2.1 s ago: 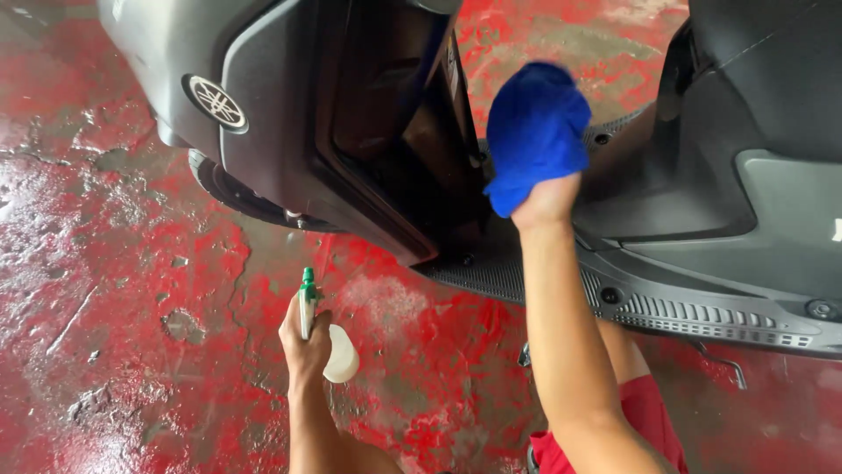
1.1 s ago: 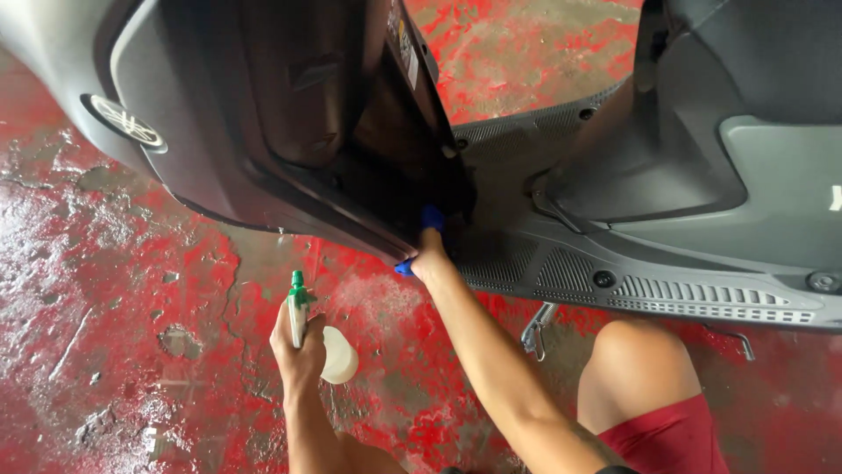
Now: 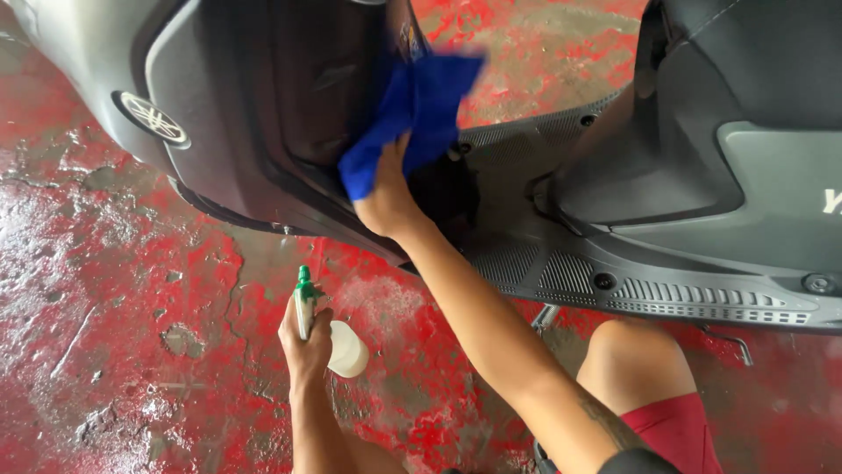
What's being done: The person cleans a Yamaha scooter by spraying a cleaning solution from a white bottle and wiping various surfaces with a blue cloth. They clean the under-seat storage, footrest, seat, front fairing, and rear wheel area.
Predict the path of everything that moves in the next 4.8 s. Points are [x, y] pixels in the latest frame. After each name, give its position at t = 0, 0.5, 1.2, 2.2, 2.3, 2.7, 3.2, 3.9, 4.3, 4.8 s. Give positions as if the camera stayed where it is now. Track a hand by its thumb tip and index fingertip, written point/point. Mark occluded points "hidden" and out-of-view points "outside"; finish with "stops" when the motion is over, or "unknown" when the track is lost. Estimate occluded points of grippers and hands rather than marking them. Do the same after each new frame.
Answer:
blue cloth: [414, 116] [469, 200] [454, 175] [416, 114] [397, 141] [400, 133] [464, 186] [428, 63] [473, 187] [470, 182]
white spray bottle with green nozzle: [330, 336] [298, 360] [312, 348] [310, 347] [312, 347] [334, 333] [335, 331] [339, 330] [355, 327] [331, 358]
left hand: [329, 316]/[322, 298] [291, 338]/[288, 324] [308, 326]/[302, 304] [303, 326]/[301, 306] [308, 323]/[306, 304] [327, 310]/[327, 290] [333, 311]/[332, 293] [336, 309]/[337, 290] [353, 307]/[353, 287] [330, 334]/[330, 313]
right hand: [370, 167]/[374, 143] [433, 217]/[435, 211] [446, 175]/[453, 161] [371, 141]/[371, 107] [352, 169]/[352, 167] [368, 165]/[367, 122] [462, 177]/[450, 191] [438, 124]/[429, 121] [473, 176]/[484, 163] [464, 174]/[464, 161]

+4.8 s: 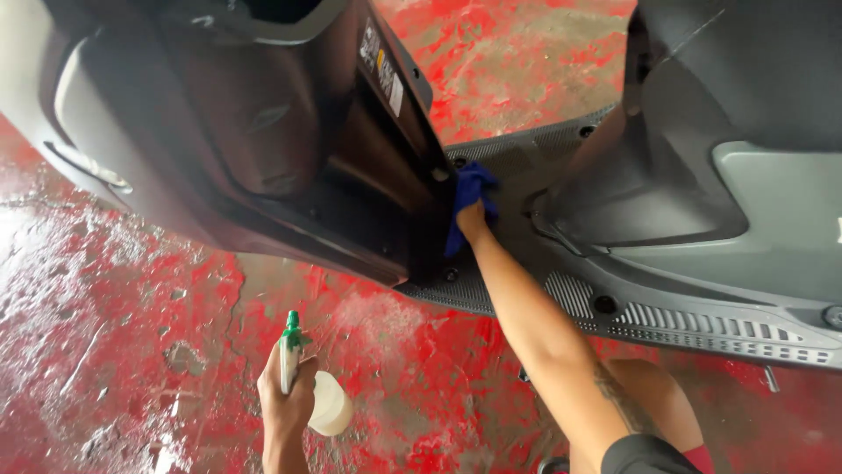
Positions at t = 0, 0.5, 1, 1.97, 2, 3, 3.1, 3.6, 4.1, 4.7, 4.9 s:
blue cloth: [471, 192] [454, 245] [468, 273] outside outside outside outside outside [671, 123] [717, 136] [732, 219]
white spray bottle with green nozzle: [314, 390] [342, 363] [358, 386] [816, 438] [789, 432] [483, 380] [480, 377] [444, 385] stops
left hand: [313, 364]/[314, 341] [337, 339]/[329, 340] [366, 356]/[366, 334] outside [835, 437]/outside [495, 358]/[502, 340] [493, 357]/[495, 343] [457, 359]/[453, 353] [445, 366]/[443, 359] [449, 359]/[460, 344] [449, 361]/[454, 352]
right hand: [464, 185]/[464, 171] [436, 238]/[415, 232] [466, 249]/[432, 249] outside outside [812, 222]/outside [821, 206]/outside [764, 215]/[795, 189] [680, 146]/[649, 95] [687, 176]/[680, 172] [695, 241]/[713, 254]

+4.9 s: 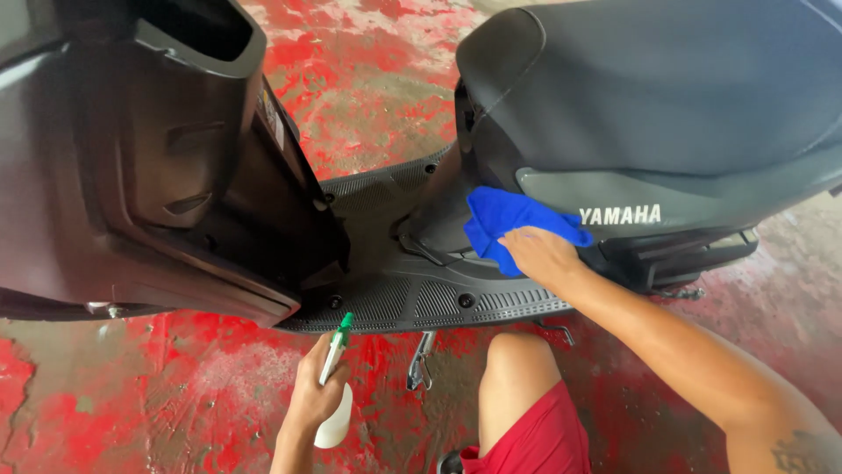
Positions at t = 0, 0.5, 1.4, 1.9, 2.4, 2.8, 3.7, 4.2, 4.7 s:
blue cloth: [516, 221] [529, 249] [532, 199] [617, 229] [562, 195] [572, 200] [464, 223] [566, 245] [426, 246]
white spray bottle with green nozzle: [334, 395] [376, 360] [367, 370] [340, 382] [339, 379] [329, 381] [325, 397] [321, 378] [329, 380]
left hand: [340, 370]/[344, 359] [384, 352]/[390, 339] [371, 366]/[386, 339] [350, 376]/[361, 348] [347, 370]/[359, 348] [337, 375]/[350, 351] [333, 388]/[342, 361] [331, 379]/[340, 343] [333, 390]/[341, 350]
right hand: [499, 239]/[510, 246] [511, 267]/[521, 271] [497, 203]/[522, 206] [636, 223]/[648, 240] [532, 197]/[538, 181] [522, 201]/[534, 202] [463, 245]/[461, 238] [551, 266]/[555, 260] [429, 265]/[415, 246]

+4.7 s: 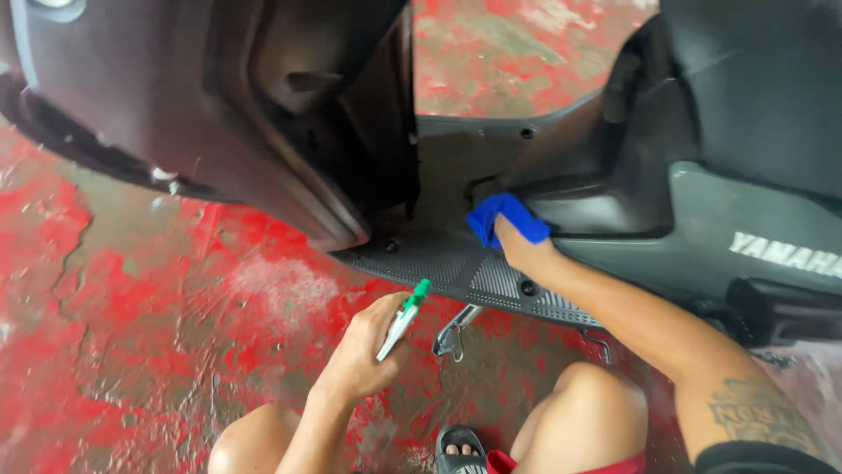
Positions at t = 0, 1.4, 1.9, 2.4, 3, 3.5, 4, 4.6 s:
blue cloth: [507, 217] [567, 277] [722, 333] [639, 314] [528, 278] [608, 308] [574, 284] [492, 257]
white spray bottle with green nozzle: [395, 334] [414, 313] [486, 355] [524, 326] [466, 318] [468, 324] [449, 320] [424, 314]
left hand: [397, 346]/[415, 306] [414, 325]/[430, 298] [508, 372]/[534, 346] [525, 339]/[549, 313] [467, 327]/[492, 294] [468, 332]/[493, 296] [453, 329]/[474, 291] [427, 321]/[448, 286]
right hand: [503, 239]/[493, 213] [561, 289]/[555, 281] [723, 349]/[721, 337] [623, 328]/[621, 324] [513, 286]/[514, 276] [572, 325]/[581, 328] [546, 304]/[543, 297] [461, 262]/[480, 245]

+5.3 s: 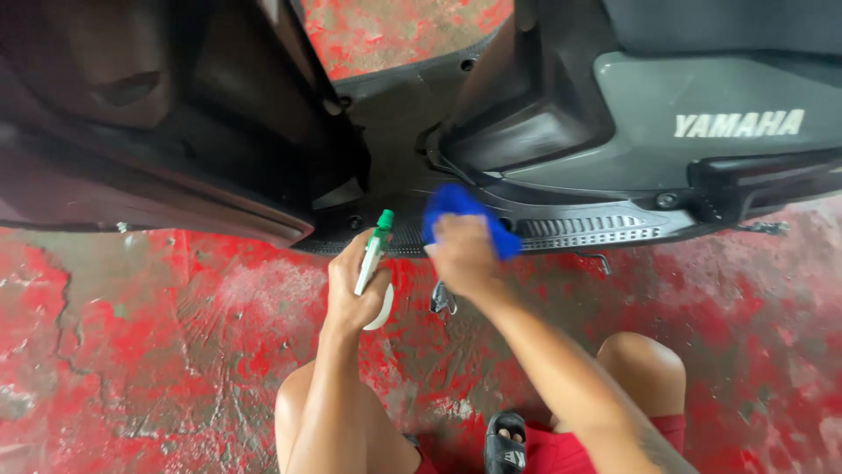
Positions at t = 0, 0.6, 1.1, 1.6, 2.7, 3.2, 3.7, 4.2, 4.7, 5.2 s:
blue cloth: [466, 219] [668, 216] [485, 241] [728, 213] [724, 202] [754, 181] [794, 194] outside [783, 193] [699, 199]
white spray bottle with green nozzle: [375, 276] [400, 276] [425, 284] [423, 286] [432, 278] [435, 278] [438, 284] [436, 296] [440, 288] [436, 284]
left hand: [377, 275]/[387, 237] [403, 269]/[416, 233] [424, 279]/[434, 246] [424, 276]/[434, 245] [436, 268]/[452, 239] [437, 265]/[451, 236] [441, 272]/[456, 241] [439, 281]/[451, 251] [445, 270]/[459, 246] [440, 268]/[452, 244]
right hand: [432, 248]/[443, 225] [640, 243]/[650, 222] [502, 248]/[515, 239] [706, 223]/[703, 203] [731, 206]/[760, 187] [775, 143]/[783, 173] outside/[813, 167] outside [726, 181]/[780, 171] [704, 197]/[729, 207]

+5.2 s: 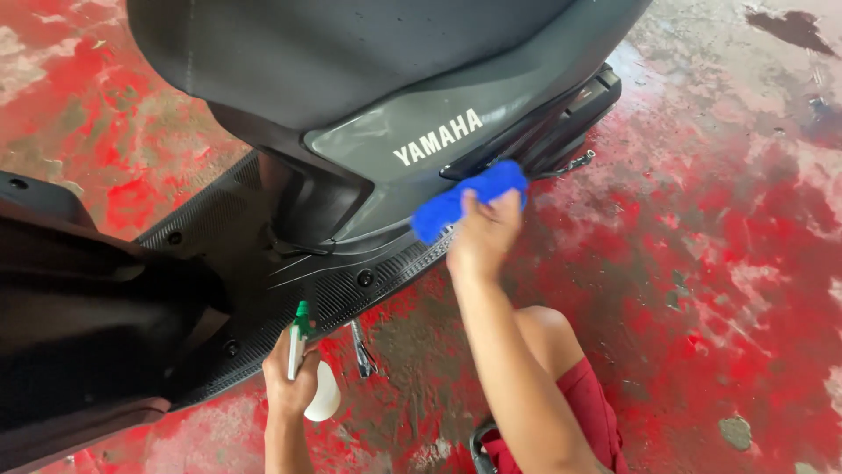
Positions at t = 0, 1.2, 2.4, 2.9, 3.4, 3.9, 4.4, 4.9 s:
blue cloth: [468, 196] [511, 207] [226, 342] [213, 393] [291, 341] [253, 381] [123, 454] [158, 418]
white spray bottle with green nozzle: [312, 373] [309, 390] [196, 448] outside outside outside outside outside
left hand: [308, 356]/[312, 327] [306, 371]/[305, 333] [213, 454]/[191, 410] [215, 467]/[192, 423] outside outside outside outside
right hand: [473, 192]/[490, 194] [501, 222]/[511, 210] [256, 344]/[222, 333] [252, 383]/[236, 384] [321, 355]/[306, 349] [286, 373]/[263, 371] [153, 451]/[126, 453] [202, 421]/[161, 421]

